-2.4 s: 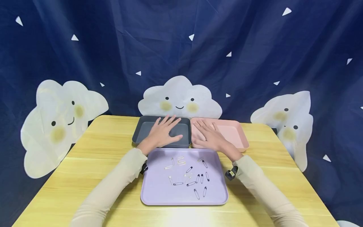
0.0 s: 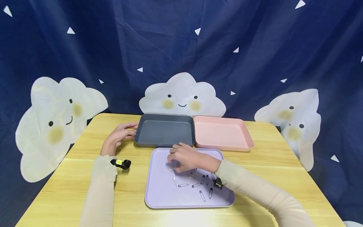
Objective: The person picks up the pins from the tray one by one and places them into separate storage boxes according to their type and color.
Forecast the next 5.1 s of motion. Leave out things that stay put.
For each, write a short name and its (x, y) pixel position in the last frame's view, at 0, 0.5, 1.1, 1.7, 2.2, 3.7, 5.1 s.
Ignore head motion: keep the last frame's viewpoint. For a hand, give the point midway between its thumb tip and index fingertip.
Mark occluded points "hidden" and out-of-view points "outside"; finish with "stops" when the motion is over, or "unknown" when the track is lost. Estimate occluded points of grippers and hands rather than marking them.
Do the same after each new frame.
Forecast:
gold safety pin: (172, 169) (172, 169) (172, 169) (172, 169) (172, 170) (176, 134) (178, 128)
right hand: (172, 168) (173, 169) (174, 169) (174, 170) (175, 169) (179, 135) (182, 130)

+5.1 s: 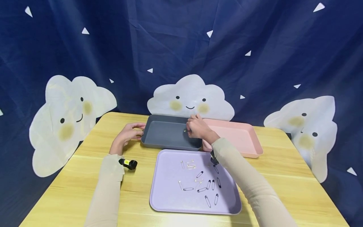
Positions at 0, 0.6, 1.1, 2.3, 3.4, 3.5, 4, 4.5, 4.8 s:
right hand: (189, 132) (186, 131) (186, 131) (190, 147) (192, 162) stops

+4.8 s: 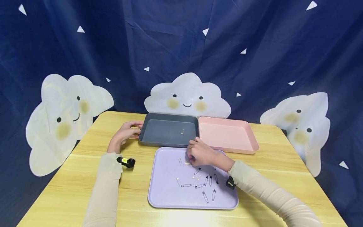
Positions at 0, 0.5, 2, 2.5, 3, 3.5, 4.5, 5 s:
gold safety pin: (188, 160) (189, 159) (185, 138) (180, 132) (175, 129) (173, 132) stops
right hand: (191, 161) (192, 161) (189, 137) (182, 129) (179, 129) (176, 130) (180, 132) (185, 141)

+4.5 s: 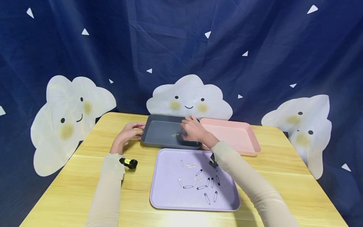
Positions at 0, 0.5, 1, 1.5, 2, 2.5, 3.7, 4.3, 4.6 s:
right hand: (181, 133) (186, 142) (192, 156) (195, 163) (194, 164) (192, 163) (192, 164) (193, 162) (194, 158)

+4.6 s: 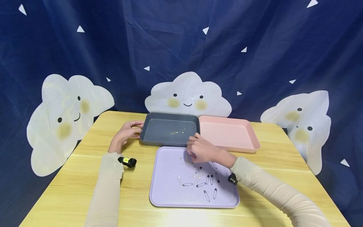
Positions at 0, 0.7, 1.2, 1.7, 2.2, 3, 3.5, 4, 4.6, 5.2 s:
gold safety pin: (189, 157) (190, 142) (190, 134) (190, 131) (190, 131) stops
right hand: (193, 156) (193, 141) (193, 134) (194, 131) (195, 133) (190, 132) (188, 137) (187, 152) (190, 162) (192, 166)

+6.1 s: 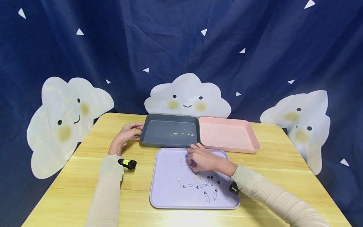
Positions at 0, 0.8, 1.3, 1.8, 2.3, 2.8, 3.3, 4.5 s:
gold safety pin: (189, 165) (189, 165) (190, 164) (190, 164) (191, 165) (191, 164) (190, 156) (186, 127)
right hand: (191, 167) (191, 167) (190, 167) (191, 167) (192, 167) (192, 166) (194, 157) (188, 127)

